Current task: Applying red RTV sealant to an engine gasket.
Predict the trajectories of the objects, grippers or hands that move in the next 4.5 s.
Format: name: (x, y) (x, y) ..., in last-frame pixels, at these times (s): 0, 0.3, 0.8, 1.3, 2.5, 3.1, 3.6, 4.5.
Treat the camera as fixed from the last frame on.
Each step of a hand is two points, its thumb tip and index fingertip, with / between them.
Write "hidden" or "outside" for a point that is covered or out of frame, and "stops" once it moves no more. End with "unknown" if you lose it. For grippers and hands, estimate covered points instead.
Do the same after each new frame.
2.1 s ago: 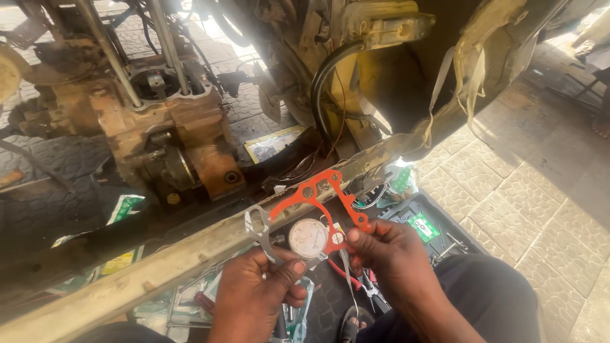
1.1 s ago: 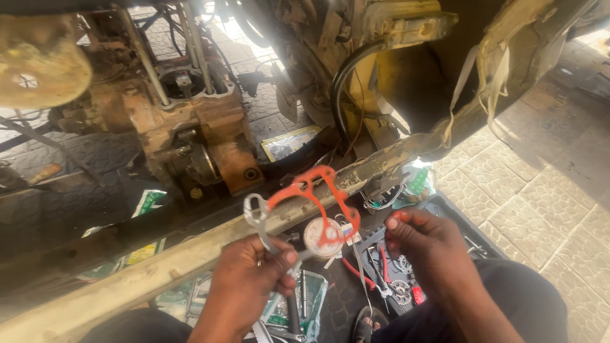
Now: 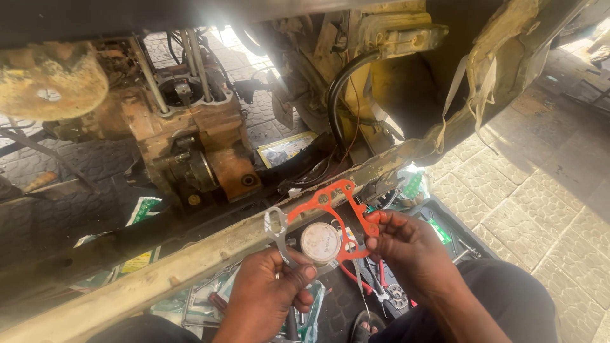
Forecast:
red-coated engine gasket: (319, 227) (323, 235) (336, 252) (335, 270) (332, 285) (330, 298) (317, 310) (301, 323)
left hand: (310, 267)/(310, 267) (313, 275)/(309, 276) (318, 288)/(311, 288) (310, 301)/(303, 300) (293, 252)/(299, 260) (313, 257)/(314, 271) (317, 269)/(314, 279) (310, 279)/(302, 290)
right hand: (372, 238)/(369, 223) (377, 236)/(373, 242) (377, 239)/(371, 241) (371, 238)/(369, 240) (350, 272)/(346, 274) (350, 266)/(347, 273) (345, 281)/(335, 273) (363, 263)/(361, 263)

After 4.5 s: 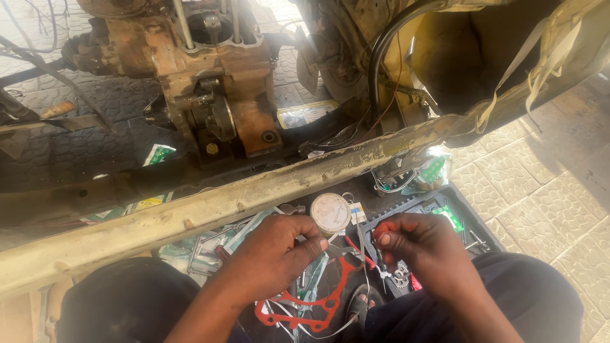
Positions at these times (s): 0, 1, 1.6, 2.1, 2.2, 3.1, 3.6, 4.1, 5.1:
red-coated engine gasket: (310, 286) (317, 286) (318, 276) (316, 266) (319, 266) (317, 285) (316, 291) (326, 282) (324, 273)
left hand: (325, 244)/(314, 255) (330, 244)/(320, 254) (331, 243)/(327, 249) (321, 227)/(312, 241) (321, 226)/(314, 241) (330, 242)/(323, 249) (327, 245)/(319, 250) (304, 194)/(327, 213) (311, 194)/(327, 208)
right hand: (379, 240)/(375, 240) (350, 256)/(352, 263) (350, 247)/(350, 250) (363, 240)/(362, 249) (364, 239)/(358, 238) (352, 251)/(359, 252) (369, 269)/(354, 228) (363, 250)/(359, 252) (362, 245)/(363, 245)

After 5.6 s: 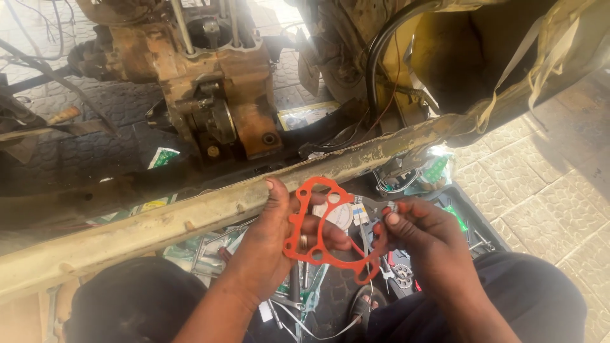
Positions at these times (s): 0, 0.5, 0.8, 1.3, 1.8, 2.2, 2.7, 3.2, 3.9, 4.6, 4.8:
red-coated engine gasket: (335, 229) (338, 252) (339, 261) (349, 287) (343, 290) (341, 250) (345, 261) (345, 280) (352, 287) (349, 236) (356, 237)
left hand: (268, 181)/(327, 200) (293, 188)/(345, 215) (302, 195)/(353, 228) (314, 208)/(344, 238) (310, 206)/(343, 244) (312, 221)/(316, 208) (321, 236)/(321, 216) (334, 259)/(331, 235) (329, 230)/(334, 230) (295, 194)/(311, 207) (302, 206)/(310, 191)
right hand: (392, 216)/(381, 214) (359, 234)/(353, 209) (360, 230)/(363, 235) (359, 243)/(354, 238) (358, 253)/(357, 248) (386, 239)/(381, 238) (380, 239)/(384, 242) (374, 252)/(372, 249) (370, 258)/(373, 258) (382, 224)/(374, 228) (383, 221)/(376, 226)

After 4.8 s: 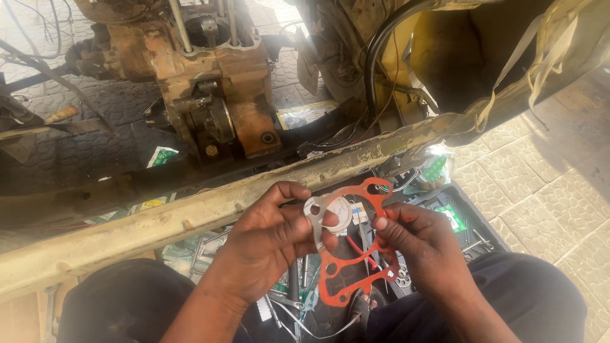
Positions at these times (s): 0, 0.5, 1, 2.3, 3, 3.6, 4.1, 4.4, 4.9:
red-coated engine gasket: (353, 240) (348, 266) (333, 282) (330, 307) (331, 278) (314, 248) (323, 259) (375, 223) (445, 206)
left hand: (296, 210)/(306, 195) (319, 244)/(321, 213) (326, 259)/(326, 232) (331, 271)/(327, 234) (325, 253)/(326, 226) (264, 184)/(316, 204) (291, 201)/(326, 209) (279, 199)/(312, 204) (340, 273)/(327, 264)
right hand: (380, 224)/(373, 229) (384, 229)/(373, 208) (364, 257)/(360, 251) (346, 275)/(353, 267) (358, 256)/(362, 254) (357, 240)/(354, 228) (350, 249)/(346, 230) (412, 211)/(409, 209) (461, 192)/(467, 184)

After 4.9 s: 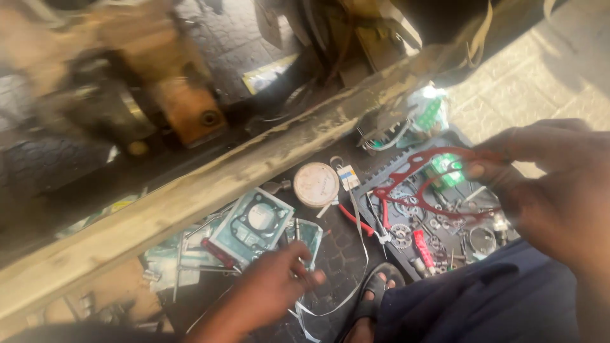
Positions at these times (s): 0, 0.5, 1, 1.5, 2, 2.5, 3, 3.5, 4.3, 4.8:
red-coated engine gasket: (440, 185) (512, 188) (505, 190) (487, 203) (379, 255) (378, 246) (371, 273) (361, 274) (355, 306) (369, 325)
red sealant tube: (423, 250) (423, 250) (433, 243) (373, 233) (274, 316) (275, 302) (301, 238) (318, 197) (307, 240) (299, 242)
left hand: (321, 272)/(308, 259) (423, 250)/(425, 249) (426, 244)/(438, 234) (388, 224)/(388, 217) (271, 279)/(283, 273) (275, 269)/(288, 274) (318, 207)/(318, 213) (331, 198)/(318, 189) (302, 256)/(310, 241) (289, 250)/(297, 242)
right hand: (461, 164)/(469, 152) (536, 186)/(549, 181) (530, 188)/(535, 186) (501, 188)/(505, 188) (381, 238)/(382, 227) (373, 227)/(379, 221) (369, 262)/(378, 256) (372, 263)/(378, 263) (374, 280)/(364, 275) (389, 304)/(375, 300)

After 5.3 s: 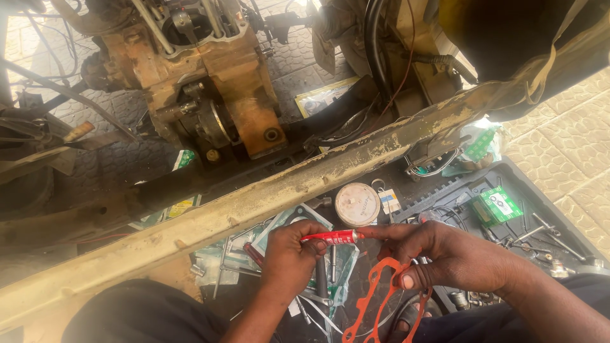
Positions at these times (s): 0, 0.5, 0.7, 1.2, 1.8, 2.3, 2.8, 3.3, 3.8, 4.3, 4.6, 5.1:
red-coated engine gasket: (385, 303) (384, 306) (386, 308) (401, 313) (398, 282) (396, 261) (357, 291) (346, 298) (341, 296) (342, 293) (347, 294) (350, 291)
red sealant tube: (332, 237) (333, 237) (334, 236) (331, 225) (345, 202) (338, 211) stops
left hand: (320, 242)/(327, 237) (321, 240)/(327, 233) (324, 239)/(327, 232) (327, 228)/(330, 224) (346, 206)/(334, 203) (327, 195)/(352, 218) (349, 288)/(351, 247) (330, 302)/(348, 259) (331, 295)/(348, 259) (299, 243)/(347, 256) (311, 245)/(351, 254) (309, 241)/(345, 253)
right hand: (399, 290)/(397, 287) (395, 287)/(398, 291) (397, 289)/(400, 283) (417, 330)/(416, 319) (408, 261)/(410, 260) (392, 233)/(393, 230) (402, 238)/(392, 221) (395, 261)/(389, 259) (356, 283)/(350, 276) (357, 275)/(352, 270) (353, 261)/(366, 275) (359, 263)/(361, 264)

